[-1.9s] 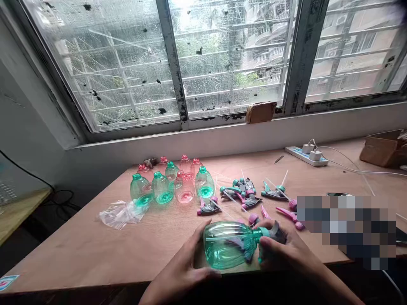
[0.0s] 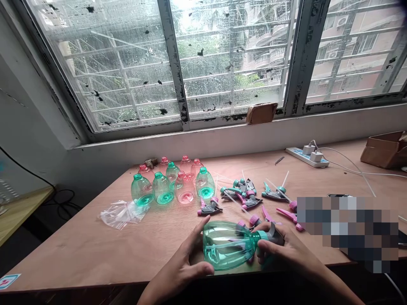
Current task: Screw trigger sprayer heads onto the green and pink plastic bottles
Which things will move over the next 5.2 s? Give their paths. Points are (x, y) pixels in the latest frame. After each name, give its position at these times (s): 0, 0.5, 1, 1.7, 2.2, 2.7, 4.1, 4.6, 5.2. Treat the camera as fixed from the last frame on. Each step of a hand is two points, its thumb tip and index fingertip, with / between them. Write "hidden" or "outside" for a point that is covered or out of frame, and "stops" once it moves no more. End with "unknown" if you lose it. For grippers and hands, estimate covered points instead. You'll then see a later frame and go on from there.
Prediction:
green translucent plastic bottle: (228, 246) (227, 242) (229, 240) (230, 236) (229, 244) stops
left hand: (213, 268)/(209, 219) (216, 274)/(206, 215) (212, 263)/(207, 219) (209, 252)/(207, 216) (216, 272)/(207, 216) (214, 268)/(205, 217) (217, 272)/(211, 220) (209, 257)/(208, 218) (216, 275)/(209, 218)

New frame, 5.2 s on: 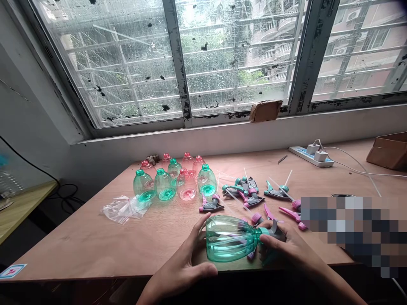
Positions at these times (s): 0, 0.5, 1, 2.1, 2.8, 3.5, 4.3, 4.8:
left hand: (217, 271)/(211, 215) (218, 268)/(215, 216) (220, 277)/(211, 214) (212, 251)/(210, 215) (209, 242)/(211, 217) (214, 249)/(210, 214) (215, 255)/(208, 212) (215, 261)/(209, 215)

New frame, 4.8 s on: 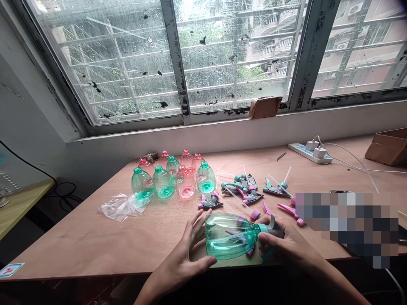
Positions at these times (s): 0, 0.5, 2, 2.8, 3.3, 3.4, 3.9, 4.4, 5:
green translucent plastic bottle: (230, 236) (229, 233) (230, 236) (229, 239) (227, 249) (221, 255) (219, 261) (256, 198) (279, 159)
teal and grey trigger sprayer head: (272, 228) (272, 229) (272, 229) (272, 230) (277, 247) (275, 268) (276, 256) (280, 179) (283, 139)
left hand: (214, 259)/(208, 213) (210, 249)/(206, 209) (216, 260)/(211, 214) (218, 272)/(210, 213) (216, 289)/(211, 217) (206, 286)/(209, 217) (216, 276)/(197, 221) (225, 266)/(223, 217) (208, 228)/(214, 208)
right hand: (257, 233)/(256, 229) (257, 234)/(256, 229) (256, 236)/(255, 231) (257, 237)/(255, 231) (258, 261)/(255, 239) (257, 282)/(251, 250) (260, 257)/(252, 251) unknown

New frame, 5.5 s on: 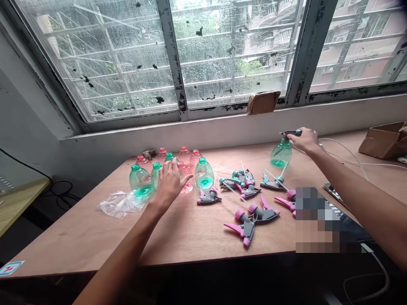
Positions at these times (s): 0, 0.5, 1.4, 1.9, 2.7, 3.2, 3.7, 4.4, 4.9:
pink translucent plastic bottle: (185, 179) (185, 217) (209, 218) (204, 211) (202, 210) (216, 222) (225, 226) stops
pink and grey trigger sprayer head: (293, 203) (293, 203) (293, 203) (266, 182) (272, 163) (255, 194) (263, 207) (270, 218) (270, 215)
left hand: (194, 173)/(180, 159) (194, 222)/(180, 196) (220, 237)/(206, 204) (213, 228)/(198, 202) (208, 227)/(191, 204) (221, 242)/(208, 204) (226, 246)/(213, 204) (226, 251)/(213, 206) (213, 229)/(206, 202)
right hand: (288, 136)/(293, 132) (284, 190)/(283, 183) (276, 214)/(275, 206) (269, 210)/(267, 192) (287, 191)/(281, 193) (263, 212)/(266, 222) (253, 220)/(256, 216) (253, 230)/(252, 221) (252, 227)/(251, 225)

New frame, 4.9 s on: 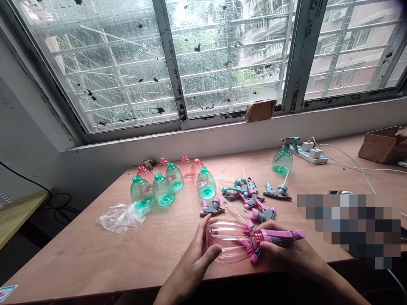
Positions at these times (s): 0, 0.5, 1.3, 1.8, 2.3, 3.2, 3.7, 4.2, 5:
pink translucent plastic bottle: (231, 241) (231, 241) (232, 250) stops
pink and grey trigger sprayer head: (280, 237) (282, 239) (284, 240) (283, 240) (283, 242) (284, 242) (283, 243) (283, 240) (283, 245)
left hand: (218, 244)/(210, 214) (214, 244)/(212, 217) (227, 284)/(215, 221) (224, 268)/(215, 222) (207, 248)/(213, 220) (223, 269)/(217, 227) (213, 252)/(214, 223) (225, 278)/(214, 224) (219, 271)/(212, 220)
right hand: (258, 241)/(257, 238) (260, 244)/(260, 239) (260, 245)/(261, 241) (260, 246)/(260, 241) (259, 251)/(259, 242) (260, 249)/(259, 240) (259, 252)/(258, 243) (260, 249)/(260, 241) (259, 253)/(257, 243)

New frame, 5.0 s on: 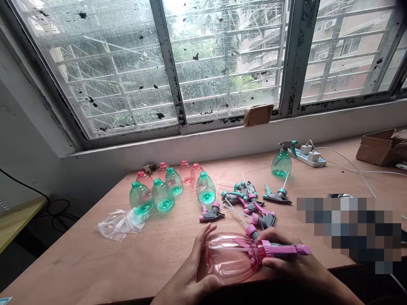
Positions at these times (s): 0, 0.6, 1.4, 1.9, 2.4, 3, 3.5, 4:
pink and grey trigger sprayer head: (284, 251) (284, 248) (283, 247) (282, 247) (282, 247) (278, 243) (278, 241) (277, 235)
left hand: (220, 279)/(212, 226) (223, 282)/(214, 233) (226, 296)/(214, 229) (223, 296)/(215, 230) (221, 286)/(218, 232) (219, 273)/(215, 233) (220, 280)/(218, 234) (226, 304)/(218, 241)
right hand: (260, 259)/(258, 249) (261, 258)/(260, 244) (261, 259)/(260, 250) (261, 262)/(259, 250) (261, 263)/(260, 250) (264, 254)/(255, 232) (262, 247)/(262, 250) (261, 242)/(276, 265)

